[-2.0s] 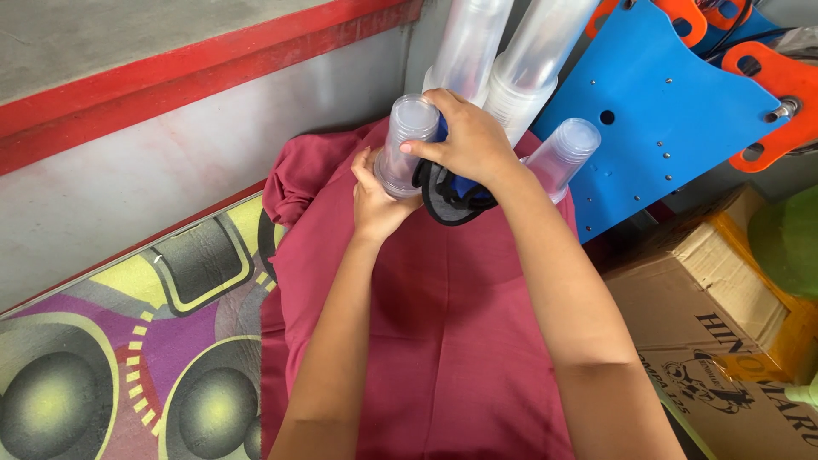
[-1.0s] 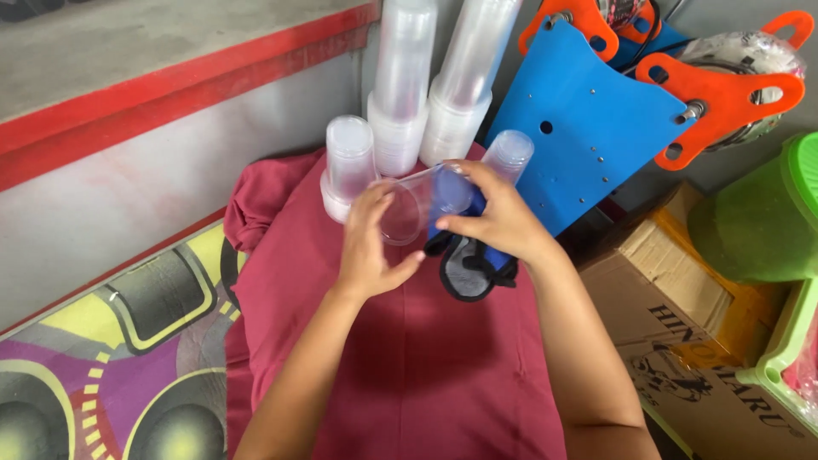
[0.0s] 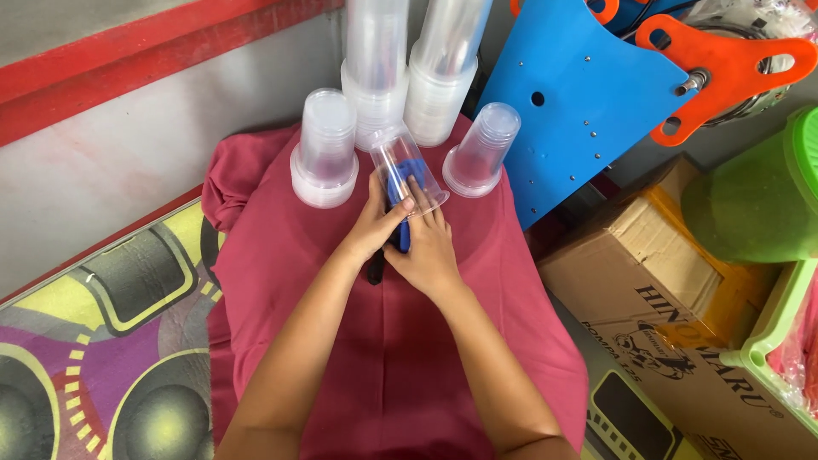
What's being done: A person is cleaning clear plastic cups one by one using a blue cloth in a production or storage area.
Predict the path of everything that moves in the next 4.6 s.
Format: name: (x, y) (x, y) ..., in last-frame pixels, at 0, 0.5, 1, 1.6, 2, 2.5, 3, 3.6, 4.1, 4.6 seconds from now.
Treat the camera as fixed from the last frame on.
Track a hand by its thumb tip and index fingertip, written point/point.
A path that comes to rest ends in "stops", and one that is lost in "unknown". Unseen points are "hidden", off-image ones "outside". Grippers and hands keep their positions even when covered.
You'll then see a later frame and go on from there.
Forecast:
blue cloth with black trim: (403, 202) (397, 179) (410, 184) (396, 179) (403, 187) (403, 186) (392, 186) (397, 194) (387, 188) (393, 197)
left hand: (412, 201)/(390, 162) (399, 189)/(386, 158) (389, 188)/(384, 160) (405, 192)/(381, 149) (409, 205)/(375, 150) (402, 201)/(370, 154) (396, 193)/(374, 159) (400, 201)/(364, 157) (396, 193)/(359, 151) (388, 189)/(373, 157)
right hand: (387, 251)/(402, 181) (389, 222)/(414, 143) (406, 211)/(426, 146) (393, 204)/(408, 149) (398, 205)/(421, 149) (402, 207)/(409, 154) (397, 214)/(406, 161) (399, 206)/(408, 170) (392, 224)/(398, 169) (396, 224)/(403, 171)

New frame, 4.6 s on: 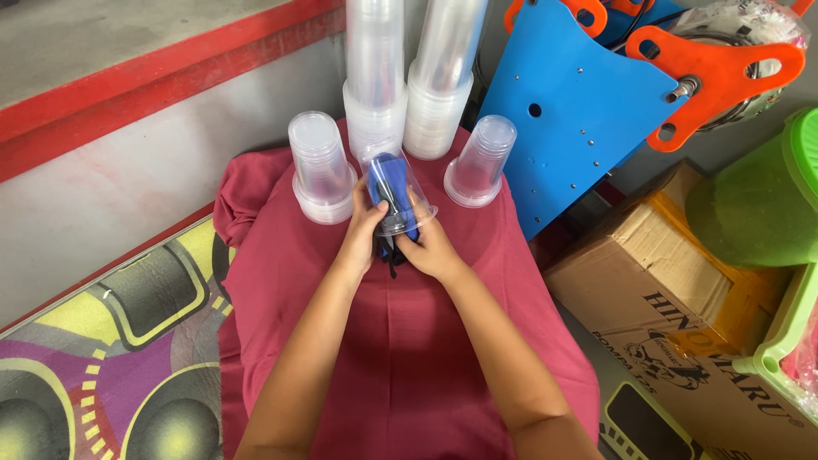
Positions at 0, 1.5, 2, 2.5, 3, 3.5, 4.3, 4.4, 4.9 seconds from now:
left hand: (387, 200)/(373, 169) (408, 216)/(392, 184) (398, 210)/(382, 182) (409, 218)/(391, 184) (410, 221)/(388, 183) (408, 222)/(386, 180) (413, 230)/(391, 188) (414, 237)/(390, 184) (409, 219)/(379, 177)
right hand: (397, 234)/(402, 182) (392, 233)/(402, 175) (403, 245)/(408, 186) (393, 237)/(402, 182) (395, 241)/(391, 191) (406, 245)/(407, 190) (395, 233)/(399, 188) (404, 235)/(406, 189) (391, 255)/(412, 195)

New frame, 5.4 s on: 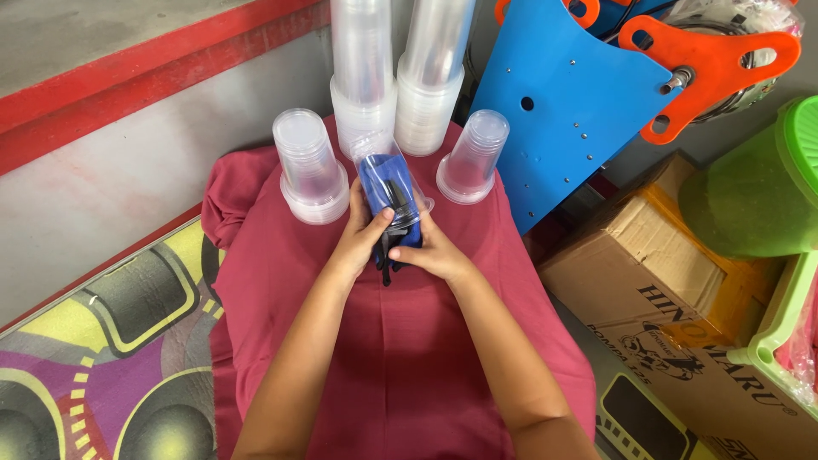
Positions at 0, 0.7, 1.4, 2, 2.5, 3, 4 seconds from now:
clear plastic cup: (389, 183) (394, 193) (390, 200) (398, 196) (387, 193) (422, 225) (415, 236)
blue cloth with black trim: (390, 207) (384, 208) (389, 214) (386, 205) (413, 278) (457, 209) (426, 198)
left hand: (391, 209)/(368, 170) (393, 216)/(380, 180) (395, 212)/(378, 176) (411, 225)/(379, 177) (397, 213)/(358, 169) (428, 266)/(414, 202) (428, 259)/(414, 206)
right hand: (385, 258)/(404, 184) (386, 245)/(388, 191) (387, 255)/(388, 195) (391, 236)/(388, 186) (414, 302)/(409, 260) (467, 238)/(456, 199) (430, 231)/(423, 209)

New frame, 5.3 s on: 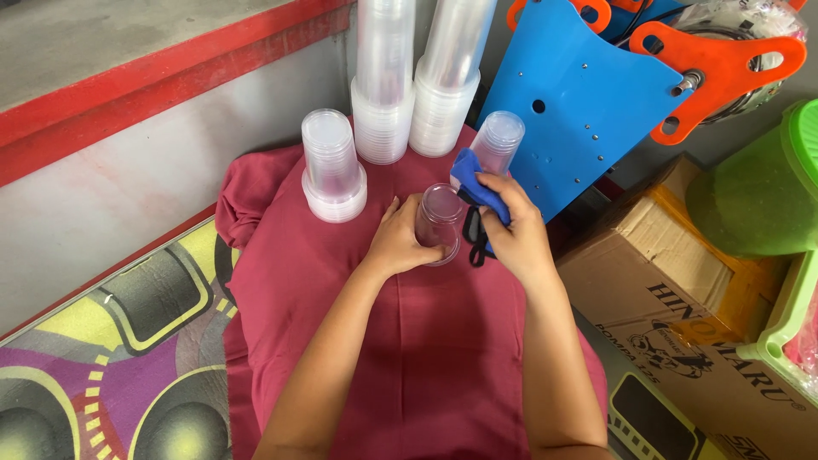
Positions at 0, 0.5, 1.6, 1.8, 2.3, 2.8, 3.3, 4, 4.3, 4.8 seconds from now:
clear plastic cup: (438, 222) (439, 225) (427, 216) (420, 211) (424, 215) (428, 218) (414, 228) (408, 223) (414, 224) (404, 214)
blue cloth with black trim: (477, 192) (454, 176) (478, 208) (457, 214) (461, 199) (469, 210) (455, 230) (441, 234) (445, 218) (455, 191)
left hand: (446, 254)/(433, 203) (443, 253)/(431, 203) (442, 233)/(417, 189) (439, 231)/(416, 190) (436, 227)/(420, 193) (436, 228)/(420, 194) (446, 250)/(422, 197) (413, 217)/(421, 196) (417, 215)/(427, 190) (395, 225)/(395, 180)
right hand: (486, 207)/(477, 175) (473, 208)/(441, 194) (480, 226)/(475, 203) (472, 243)/(438, 229) (481, 237)/(445, 209) (478, 238)/(456, 206) (458, 246)/(448, 217) (464, 263)/(429, 241) (458, 247)/(432, 219) (463, 202)/(475, 173)

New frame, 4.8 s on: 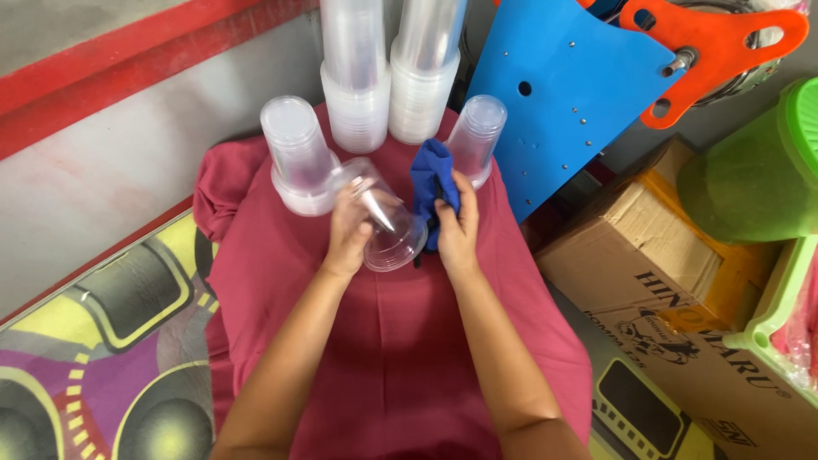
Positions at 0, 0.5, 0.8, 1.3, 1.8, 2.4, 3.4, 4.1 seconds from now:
clear plastic cup: (377, 215) (361, 205) (372, 203) (390, 187) (382, 186) (399, 184) stops
blue cloth with black trim: (433, 187) (410, 208) (410, 214) (413, 201) (412, 209) stops
left hand: (367, 227)/(368, 178) (404, 214)/(332, 177) (407, 209)/(338, 180) (406, 203)/(370, 155) (407, 199)/(354, 162) (416, 210)/(366, 170) (405, 213)/(368, 162) (409, 213)/(362, 166)
right hand: (442, 198)/(453, 168) (425, 208)/(405, 187) (396, 202)/(406, 182) (427, 168)/(421, 156) (419, 176)/(412, 160) (418, 174)/(415, 166) (421, 171)/(419, 160) (423, 173)/(420, 161)

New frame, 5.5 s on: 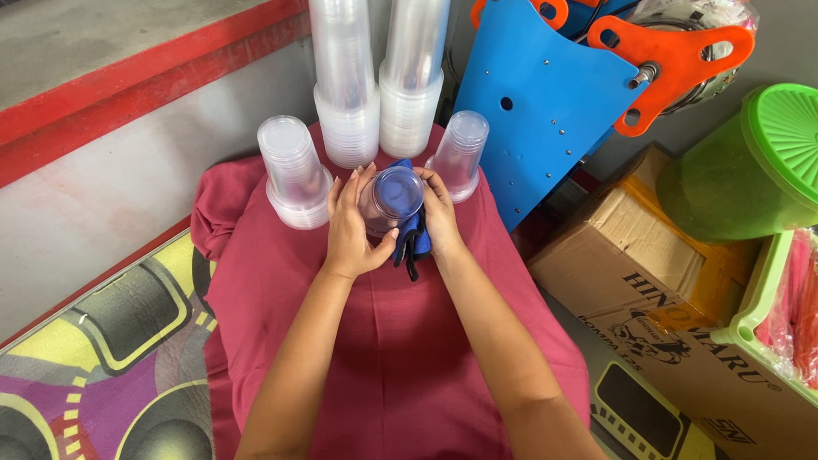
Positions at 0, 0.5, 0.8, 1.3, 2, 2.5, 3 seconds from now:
clear plastic cup: (391, 199) (378, 189) (380, 188) (385, 191) (382, 190) (382, 182) (398, 178)
left hand: (397, 230)/(359, 173) (399, 216)/(342, 178) (391, 218)/(348, 171) (403, 216)/(351, 179) (405, 219)/(355, 173) (403, 218)/(356, 175) (395, 214)/(374, 169)

